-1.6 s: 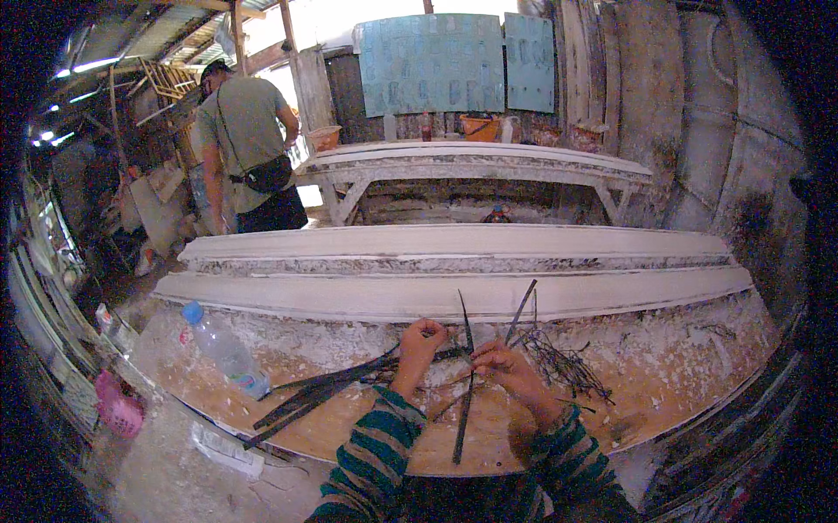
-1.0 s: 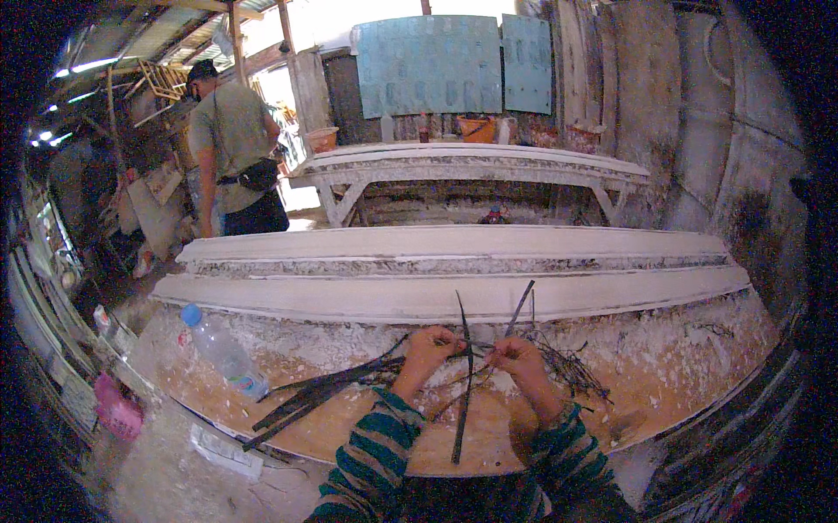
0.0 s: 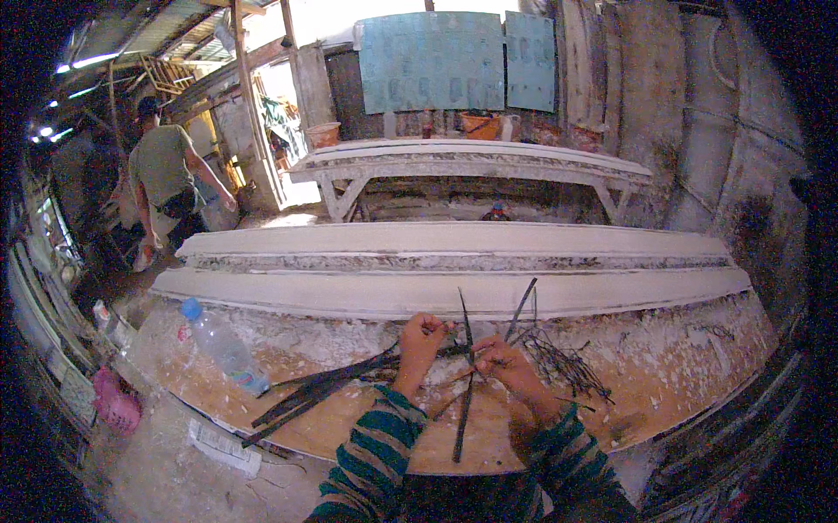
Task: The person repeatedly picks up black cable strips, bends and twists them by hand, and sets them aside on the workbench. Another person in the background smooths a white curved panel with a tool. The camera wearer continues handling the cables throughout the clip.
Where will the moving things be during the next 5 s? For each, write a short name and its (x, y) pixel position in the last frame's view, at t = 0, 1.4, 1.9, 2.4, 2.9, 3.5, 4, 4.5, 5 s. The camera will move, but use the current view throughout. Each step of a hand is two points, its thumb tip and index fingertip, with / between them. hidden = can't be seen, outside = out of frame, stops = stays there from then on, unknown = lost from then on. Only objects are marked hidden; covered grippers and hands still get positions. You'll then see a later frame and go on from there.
small twisted black cable piece: (471, 349) (473, 361) (477, 357) (483, 355) (508, 350) (485, 355) (484, 363) (507, 353) (481, 356)
left hand: (444, 326)/(436, 326) (471, 357)/(467, 350) (471, 358)/(469, 347) (474, 361)/(476, 345) (503, 367)/(500, 365) (447, 325)/(441, 326) (460, 338)/(454, 334) (494, 383)/(489, 380) (445, 329)/(438, 329)
right hand: (477, 372)/(478, 368) (468, 382)/(473, 376) (480, 369)/(485, 366) (480, 375)/(488, 370) (521, 340)/(529, 338) (493, 359)/(493, 356) (487, 370)/(492, 368) (518, 337)/(524, 337) (478, 371)/(482, 366)

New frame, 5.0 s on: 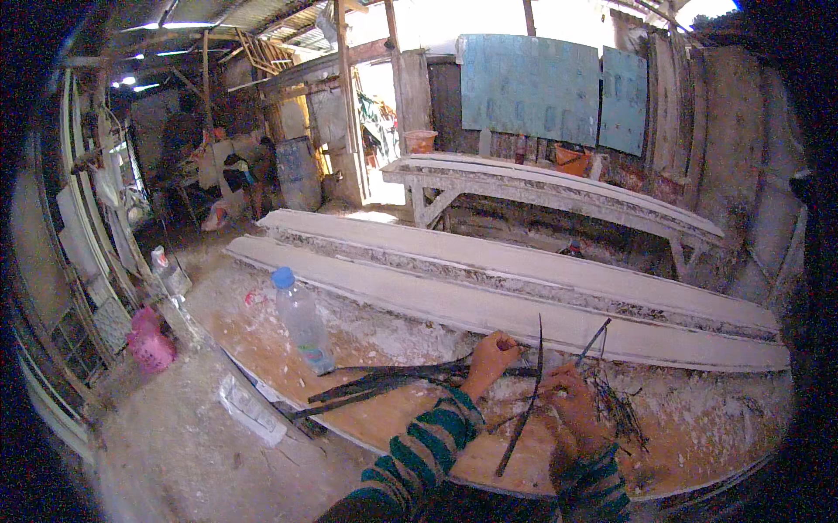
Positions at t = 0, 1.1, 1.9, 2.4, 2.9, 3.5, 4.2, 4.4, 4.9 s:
small twisted black cable piece: (545, 380) (565, 382) (528, 378) (528, 378) (537, 377) (545, 380) (563, 381) (567, 371) (535, 388)
left hand: (516, 348)/(510, 347) (546, 404)/(546, 399) (518, 346)/(508, 349) (531, 358)/(521, 357) (526, 353)/(521, 351) (530, 360)/(527, 359) (549, 393)/(544, 394) (531, 365)/(524, 364) (523, 360)/(518, 356)
right hand: (540, 393)/(545, 390) (582, 374)/(589, 371) (526, 408)/(527, 400) (524, 402)/(523, 390) (534, 402)/(535, 395) (554, 389)/(557, 392) (574, 371)/(583, 364) (569, 375)/(576, 371) (536, 406)/(538, 399)

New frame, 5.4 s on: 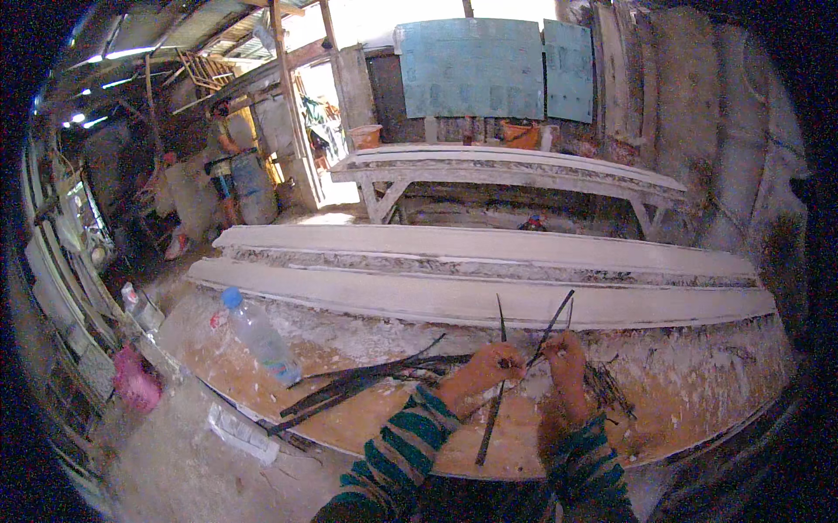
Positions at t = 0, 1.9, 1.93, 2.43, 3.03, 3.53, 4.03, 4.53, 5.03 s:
short flat black strip: (555, 319) (555, 319) (555, 319) (555, 319) (552, 341) (528, 333) (549, 333) (561, 329) (557, 305)
small twisted black cable piece: (534, 358) (499, 377) (506, 379) (615, 402) hidden hidden hidden hidden hidden
left hand: (521, 377)/(519, 373) (476, 329)/(472, 332) (482, 333)/(477, 335) (510, 359)/(507, 345) (518, 375)/(512, 369) (504, 342)/(499, 339) (510, 358)/(512, 349) (514, 375)/(514, 367) (515, 355)/(513, 347)
right hand: (543, 350)/(550, 349) (501, 387)/(507, 386) (507, 391)/(513, 390) (611, 405)/(616, 401) (562, 349)/(553, 336) (547, 343)/(552, 345) (594, 318)/(580, 320) (603, 322)/(598, 298) (610, 324)/(608, 303)

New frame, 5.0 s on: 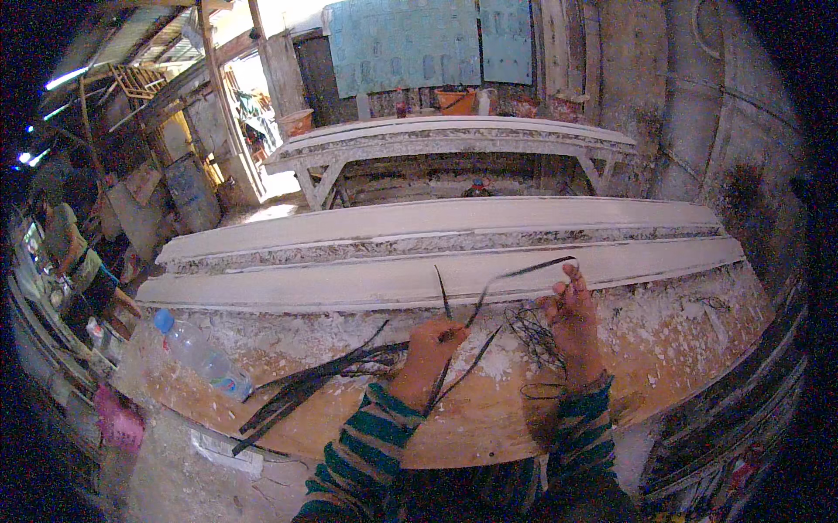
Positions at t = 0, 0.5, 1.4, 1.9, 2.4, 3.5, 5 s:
short flat black strip: (504, 276) (472, 301) (471, 310) (478, 316) (487, 301) (463, 309) (455, 300)
left hand: (468, 333)/(464, 325) (468, 333)/(470, 334) (476, 340)/(475, 327) (474, 343)/(474, 329) (477, 347)/(477, 336) (466, 334)/(467, 329) (463, 328)/(464, 331)
right hand: (568, 290)/(563, 267) (483, 331)/(486, 332) (475, 329)/(482, 329) (476, 328)/(484, 327) (507, 303)/(495, 286) (487, 325)/(486, 313) (467, 336)/(469, 333)

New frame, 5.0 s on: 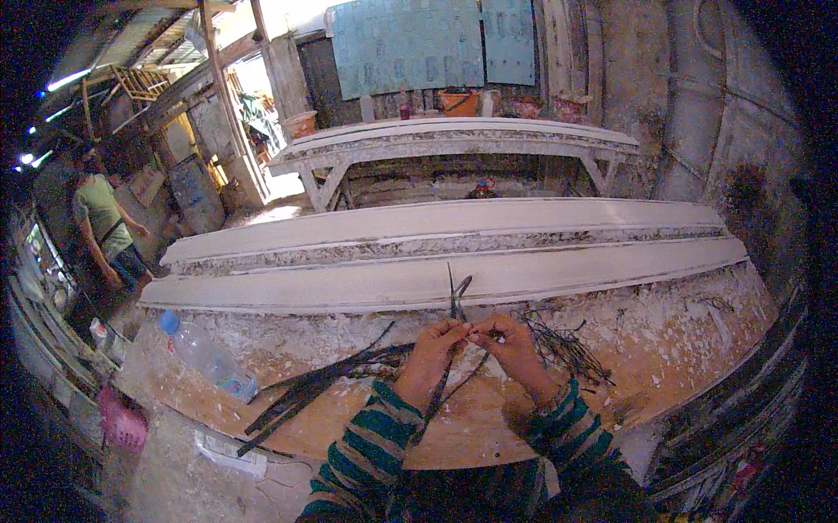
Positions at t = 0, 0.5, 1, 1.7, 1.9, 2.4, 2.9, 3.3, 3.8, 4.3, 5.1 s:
short flat black strip: (462, 302) (443, 298) (465, 304) (469, 333) (473, 338) (477, 319) (471, 330) (474, 332) (473, 326) (476, 328) (477, 333)
left hand: (469, 330)/(470, 332) (465, 328)/(460, 332) (468, 331)/(462, 331) (463, 332)/(459, 332) (461, 332)/(454, 332) (465, 334)/(461, 325) (466, 333)/(462, 321) (471, 335)/(457, 314) (471, 330)/(455, 311) (473, 333)/(465, 327) (475, 337)/(471, 328)

